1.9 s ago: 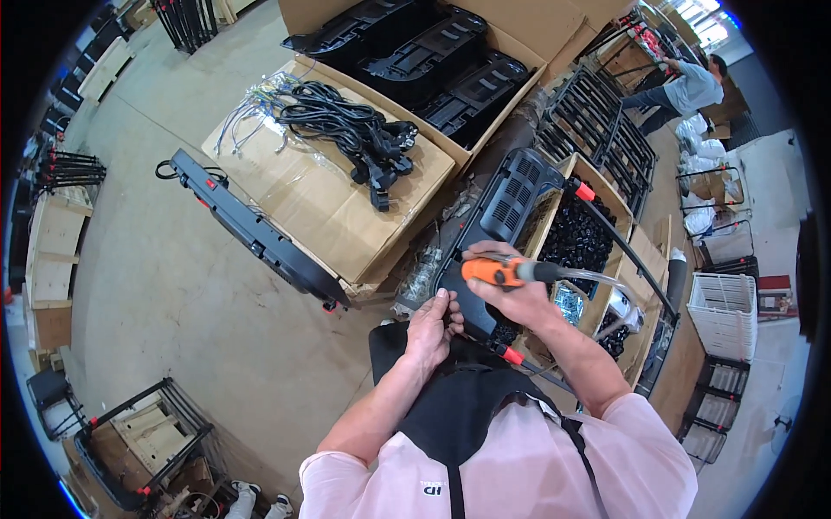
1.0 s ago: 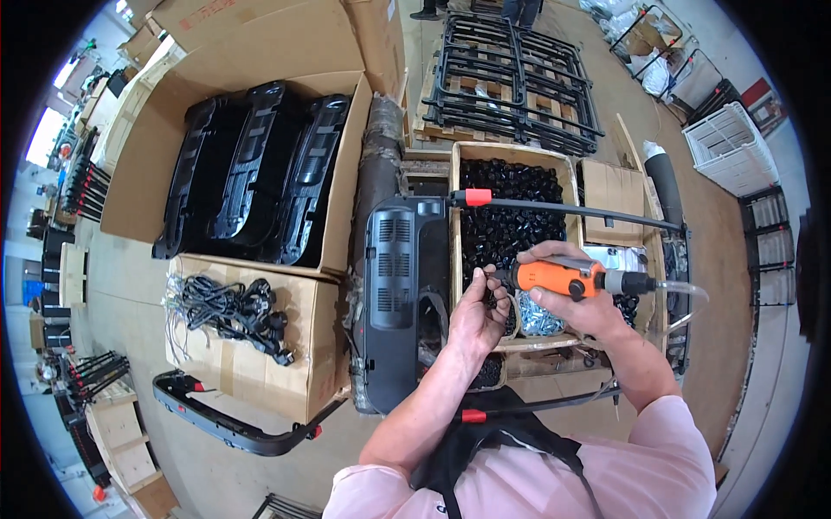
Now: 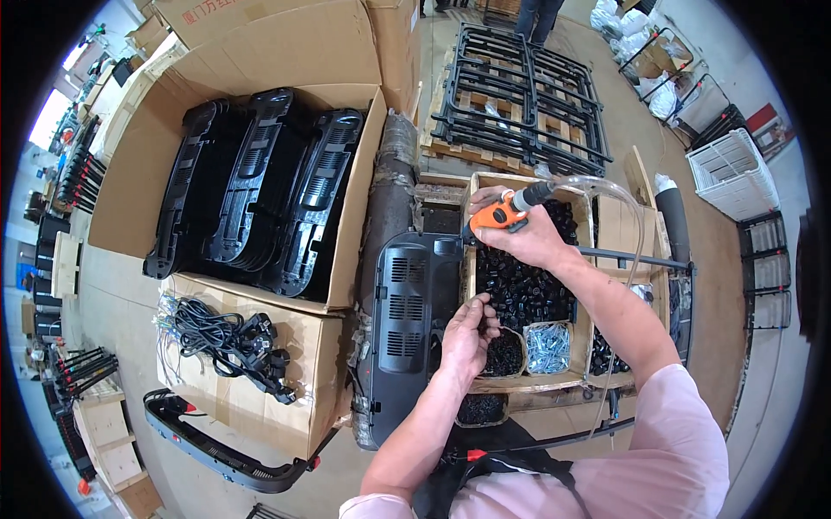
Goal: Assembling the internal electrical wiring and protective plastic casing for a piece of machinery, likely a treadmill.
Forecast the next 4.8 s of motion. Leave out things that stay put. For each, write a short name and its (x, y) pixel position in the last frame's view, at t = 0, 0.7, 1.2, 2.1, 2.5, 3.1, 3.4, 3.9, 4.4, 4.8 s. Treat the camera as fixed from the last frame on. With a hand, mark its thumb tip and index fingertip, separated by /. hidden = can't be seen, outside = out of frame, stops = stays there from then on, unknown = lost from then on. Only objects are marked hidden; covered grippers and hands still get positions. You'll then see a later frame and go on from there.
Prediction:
orange pneumatic screwdriver: (501, 214) (496, 215) (512, 220) (468, 198) (455, 199) (456, 196) (471, 216) (459, 242) (422, 228) (416, 232)
handful of black screws: (483, 324) (474, 306) (463, 278) (474, 290) (473, 312) (456, 310) (440, 297) (421, 292) (447, 319) (465, 358)
left hand: (477, 302)/(490, 298) (462, 281)/(473, 278) (442, 255)/(456, 255) (459, 267)/(476, 261) (465, 281)/(475, 279) (439, 283)/(454, 283) (416, 274)/(429, 270) (396, 274)/(409, 267) (429, 302)/(444, 296) (454, 341)/(467, 333)
right hand: (484, 234)/(480, 205) (482, 240)/(477, 218) (487, 245)/(478, 209) (443, 226)/(437, 190) (433, 230)/(427, 210) (434, 228)/(428, 208) (435, 251)/(428, 209) (416, 285)/(409, 238) (386, 266)/(380, 233) (384, 270)/(378, 251)

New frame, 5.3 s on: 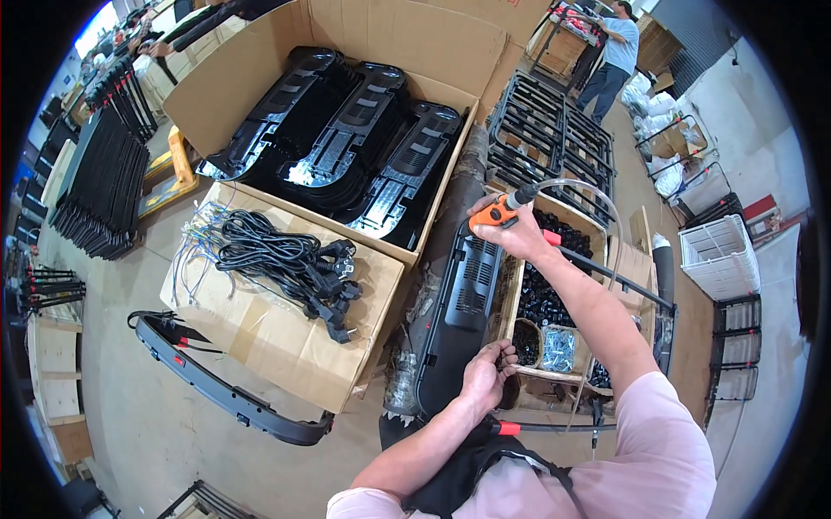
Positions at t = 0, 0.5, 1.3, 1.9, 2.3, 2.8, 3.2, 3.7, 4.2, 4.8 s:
orange pneumatic screwdriver: (496, 213) (502, 212) (690, 318) (681, 368) (644, 336) (575, 307) (581, 317) stops
small black plastic wheel: hidden hidden hidden hidden (532, 304) (519, 370) (522, 367) (517, 363) (517, 364) (510, 368)
small black plastic wheel: hidden hidden hidden hidden (526, 312) (516, 385) (518, 381) (513, 377) (508, 381) (498, 386)
handful of black screws: (500, 363) (479, 379) hidden hidden hidden hidden hidden hidden hidden hidden
left hand: (497, 346)/(507, 343) (471, 358)/(483, 355) (511, 380)/(501, 379) (525, 312)/(525, 304) (533, 297)/(530, 293) (520, 367)/(522, 360) (522, 365)/(526, 359) (514, 357)/(519, 355) (513, 363)/(517, 361) (502, 366)/(508, 366)
right hand: (479, 230)/(477, 215) (468, 225)/(470, 210) (642, 312)/(644, 287) (638, 379)/(640, 363) (598, 337)/(602, 323) (551, 330)/(552, 328) (553, 345)/(551, 343) (563, 333)/(562, 331) (539, 352)/(537, 348) (520, 367)/(514, 359)

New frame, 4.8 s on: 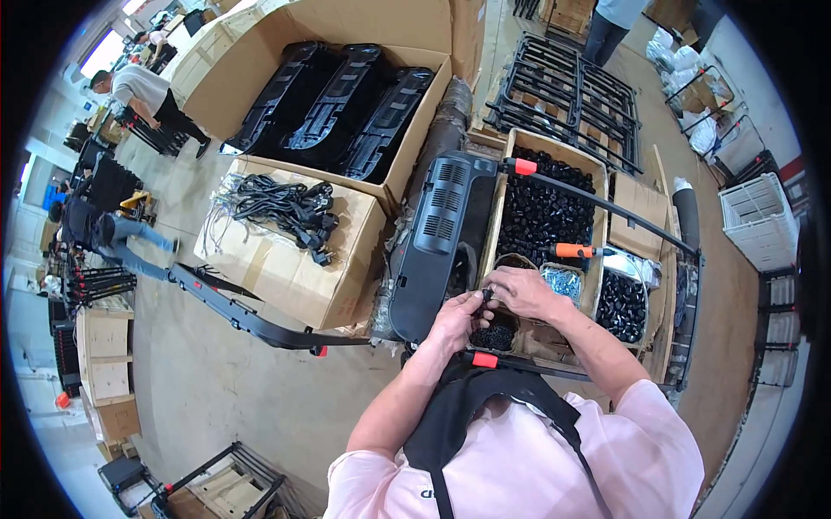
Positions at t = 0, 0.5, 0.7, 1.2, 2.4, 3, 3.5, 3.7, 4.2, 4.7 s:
small black plastic wheel: (487, 295) (445, 285) (410, 281) (402, 277) hidden hidden hidden hidden hidden hidden
small black plastic wheel: (478, 315) (451, 331) (442, 336) (419, 348) (439, 273) (437, 187) (432, 184) hidden hidden hidden
left hand: (481, 293)/(489, 295) (446, 310)/(457, 309) (436, 328)/(451, 324) (416, 326)/(429, 318) (434, 273)/(447, 275) (433, 272)/(456, 274) (446, 287)/(463, 289) (452, 291)/(468, 293) (479, 293)/(492, 295) (493, 279)/(503, 283)
right hand: (493, 291)/(489, 284) (449, 297)/(443, 280) (417, 291)/(414, 276) (409, 288)/(404, 271) (443, 269)/(442, 259) (438, 192)/(437, 181) (431, 193)/(434, 182) (447, 197)/(450, 189) (520, 298)/(516, 283) (513, 291)/(510, 286)

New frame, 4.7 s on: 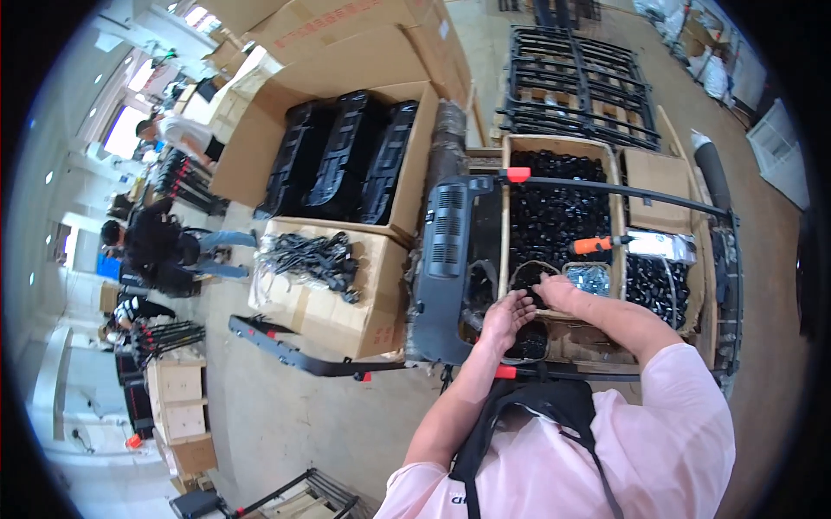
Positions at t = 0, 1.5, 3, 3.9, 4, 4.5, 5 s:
orange pneumatic screwdriver: (595, 244) (595, 246) (523, 227) (451, 181) (446, 181) (439, 181) (428, 179)
handful of black screws: (536, 293) (534, 293) (493, 263) (488, 266) (482, 267) (472, 269) (469, 265)
left hand: (512, 291)/(525, 293) (531, 275)/(541, 275) (481, 245)/(490, 243) (479, 245)/(493, 239) (476, 247)/(488, 240) (463, 247)/(473, 241) (458, 244)/(470, 240)
right hand: (543, 298)/(541, 293) (591, 250)/(594, 249) (512, 240)/(523, 212) (442, 195)/(450, 172) (438, 195)/(445, 172) (434, 197)/(439, 172) (426, 197)/(427, 175)

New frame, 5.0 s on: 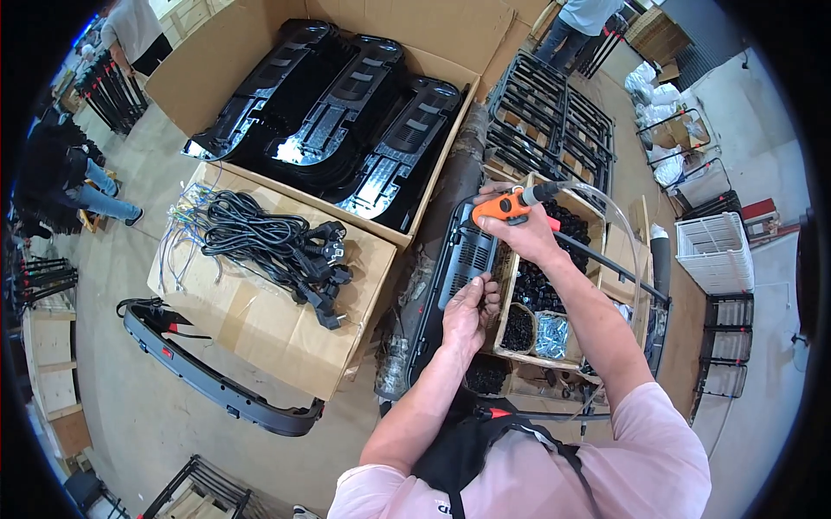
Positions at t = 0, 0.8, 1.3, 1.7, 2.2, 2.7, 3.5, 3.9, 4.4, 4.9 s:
orange pneumatic screwdriver: (504, 206) (541, 246) (549, 264) (528, 242) (504, 232) (496, 225) (531, 353) (520, 355) (490, 336) (476, 329)
handful of black screws: (483, 305) (467, 285) (473, 289) (486, 304) (491, 343) (479, 360) (454, 357) (454, 359) (465, 372) (457, 377)
left hand: (478, 279)/(488, 277) (450, 265)/(464, 262) (457, 267)/(470, 262) (474, 287)/(488, 286) (492, 323)/(500, 324) (477, 338)/(489, 340) (435, 340)/(450, 335) (436, 342)/(451, 334) (452, 354)/(470, 345) (451, 359)/(462, 351)
right hand: (483, 223)/(486, 194) (517, 259)/(519, 222) (525, 279)/(530, 241) (504, 254)/(511, 221) (483, 246)/(487, 216) (479, 247)/(480, 218) (510, 372)/(510, 330) (499, 373)/(498, 332) (469, 352)/(469, 314) (457, 349)/(452, 318)

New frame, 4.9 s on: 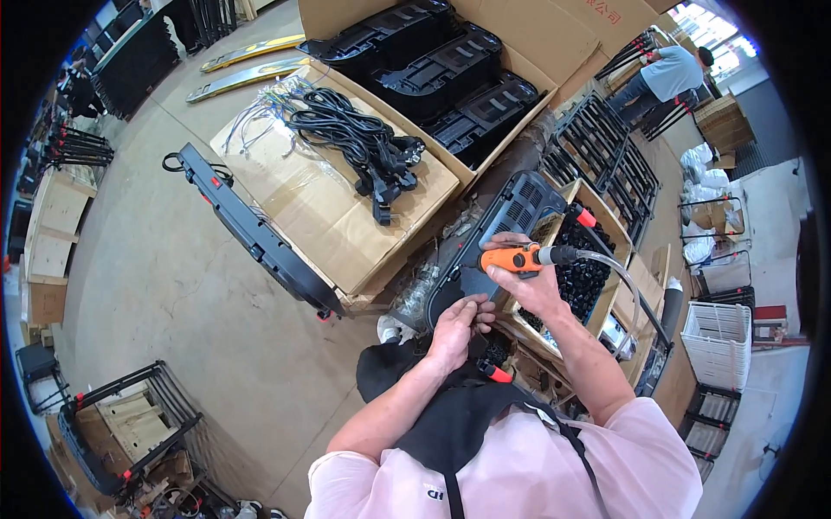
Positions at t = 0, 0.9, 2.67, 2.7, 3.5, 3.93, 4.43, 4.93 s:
orange pneumatic screwdriver: (514, 259) (549, 289) (512, 285) (525, 287) (569, 468) (528, 391) (517, 370) (517, 370)
treadmill frame with black vented casing: (493, 239) (493, 239) (493, 239) (493, 239) (493, 239) (493, 239) (499, 254) (476, 241)
left hand: (474, 300)/(486, 298) (456, 288)/(469, 291) (476, 305)/(491, 303) (477, 306)/(492, 305) (546, 315)/(545, 316) (517, 380)/(491, 375) (520, 367)/(496, 367) (524, 360)/(514, 353)
right hand: (492, 273)/(495, 244) (526, 301)/(531, 262) (488, 300)/(495, 266) (501, 301)/(511, 264) (561, 463)/(566, 457) (530, 388)/(525, 386) (517, 412)/(514, 408) (614, 260)/(620, 252)

